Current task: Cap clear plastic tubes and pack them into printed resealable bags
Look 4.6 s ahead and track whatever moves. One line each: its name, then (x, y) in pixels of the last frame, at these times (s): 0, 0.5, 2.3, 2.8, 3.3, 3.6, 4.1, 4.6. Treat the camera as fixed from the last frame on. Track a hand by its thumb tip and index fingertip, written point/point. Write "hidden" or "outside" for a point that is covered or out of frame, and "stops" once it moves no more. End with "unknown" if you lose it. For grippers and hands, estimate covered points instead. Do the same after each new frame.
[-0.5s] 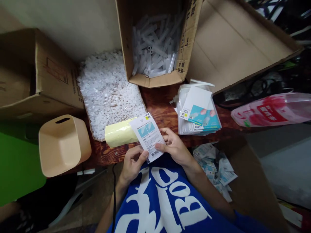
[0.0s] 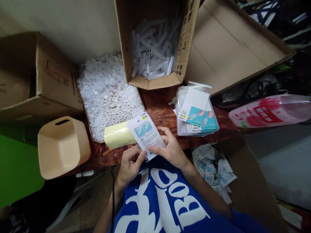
printed resealable bag: (146, 135) (124, 141) (146, 138) (221, 185) hidden hidden hidden hidden
clear plastic tube: hidden hidden hidden hidden hidden (165, 61) (130, 107) (141, 116)
left hand: (145, 151)/(143, 160) (119, 157)/(123, 159) (134, 149)/(141, 159) (122, 123)/(122, 119) (117, 120)/(121, 118) (118, 115)/(122, 114) (116, 113)/(120, 108) (129, 118)/(130, 116)
right hand: (148, 148)/(155, 130) (167, 136)/(166, 132) (153, 146)/(152, 137) unknown

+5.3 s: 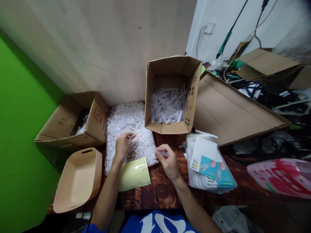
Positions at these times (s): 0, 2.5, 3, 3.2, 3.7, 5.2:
printed resealable bag: (204, 157) (158, 170) (138, 188) (141, 191) (144, 191) (152, 198)
clear plastic tube: (162, 153) hidden (157, 163) (160, 163) (140, 193) (151, 200)
white adhesive backing strip: hidden (182, 152) (148, 168) (156, 166) (165, 175) (178, 203)
left hand: (136, 136)/(137, 138) (149, 169)/(149, 168) (129, 190)/(132, 185) (131, 190)/(134, 187) (131, 183)/(136, 180) (143, 153)/(140, 154)
right hand: (156, 151)/(159, 152) (168, 163)/(169, 160) (159, 167)/(167, 167) (161, 165)/(168, 166) (157, 175)/(151, 180) (149, 155)/(147, 153)

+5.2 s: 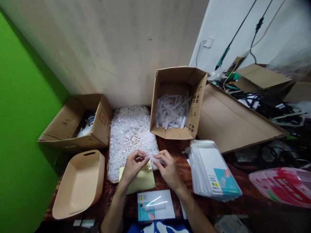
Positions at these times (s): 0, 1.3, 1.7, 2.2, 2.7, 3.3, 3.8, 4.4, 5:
yellow sticker sheet: (141, 179) (141, 179) (141, 179) (141, 179) (141, 179) (141, 179) (141, 179) (149, 179) (154, 179)
clear plastic tube: (156, 159) (163, 159) (165, 159) (154, 158) (157, 162) (161, 165) (162, 170) stops
left hand: (149, 158)/(145, 159) (133, 145)/(136, 145) (133, 144)/(135, 142) (144, 159)/(143, 156) (149, 162)/(147, 161) (151, 165)/(152, 167) (150, 172)/(154, 172) (145, 169)/(146, 160) (152, 170)/(154, 170)
right hand: (154, 160)/(152, 157) (156, 157)/(157, 158) (159, 157)/(159, 157) (153, 159)/(153, 158) (156, 162)/(156, 161) (158, 167)/(159, 167) (156, 168)/(156, 170) (157, 168)/(155, 167) (153, 169)/(160, 176)

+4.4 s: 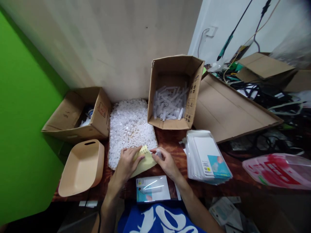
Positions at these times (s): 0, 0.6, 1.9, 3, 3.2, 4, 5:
yellow sticker sheet: (144, 161) (147, 159) (152, 160) (153, 160) (154, 159) (156, 153) (158, 151)
left hand: (142, 156)/(143, 148) (148, 156)/(150, 156) (147, 155)/(148, 156) (147, 157)/(149, 156) (148, 159)/(152, 157) (154, 163)/(159, 162) (156, 162)/(161, 160)
right hand: (153, 154)/(152, 154) (149, 155)/(156, 161) (152, 158)/(155, 163) (153, 158)/(150, 159) (154, 157)/(150, 157) (156, 158)/(152, 160) (157, 160)/(153, 162)

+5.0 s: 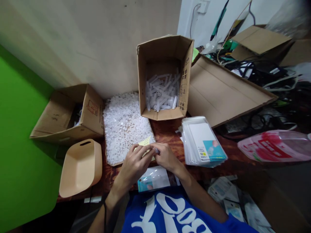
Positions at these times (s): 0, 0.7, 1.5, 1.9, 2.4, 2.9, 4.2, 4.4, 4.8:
printed resealable bag: (153, 179) (153, 179) (153, 179) (153, 179) (153, 179) (147, 178) (146, 175) (142, 165) (150, 176)
white adhesive backing strip: (177, 181) (177, 181) (177, 181) (177, 181) (177, 181) (160, 170) (155, 146) (145, 140) (145, 146)
left hand: (151, 155)/(156, 151) (150, 153)/(154, 153) (152, 155)/(157, 154) (152, 156)/(155, 152) (156, 159)/(161, 150) (150, 182)/(147, 171) (142, 158)/(146, 159) (135, 155)/(139, 154) (148, 158)/(152, 154)
right hand: (154, 152)/(150, 154) (153, 153)/(149, 155) (154, 153)/(149, 155) (154, 155)/(151, 157) (155, 144)/(154, 148) (167, 137)/(162, 136) (165, 159)/(146, 164) (161, 149)/(151, 146) (150, 150)/(146, 153)

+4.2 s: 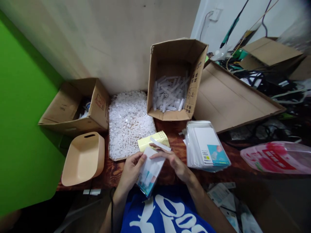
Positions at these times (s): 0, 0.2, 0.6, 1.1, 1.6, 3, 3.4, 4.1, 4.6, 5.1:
printed resealable bag: (150, 172) (146, 161) (154, 173) (152, 175) (159, 173) (151, 150) (153, 157) (155, 160) stops
white adhesive backing strip: (161, 144) (150, 137) (151, 143) hidden hidden hidden hidden hidden hidden hidden
left hand: (147, 155)/(150, 156) (140, 151)/(143, 151) (153, 155)/(157, 152) (145, 140)/(148, 143) (72, 94)/(72, 94) (145, 159)/(148, 159) (148, 172)/(147, 170) (149, 176)/(150, 180) (149, 175)/(151, 179) (151, 173)/(152, 179)
right hand: (171, 157)/(151, 161) (167, 147)/(157, 144) (154, 147)/(150, 151) (153, 152)/(147, 154) (161, 147)/(154, 145) (163, 156)/(162, 158) (166, 170)/(165, 171) (169, 176)/(168, 178) stops

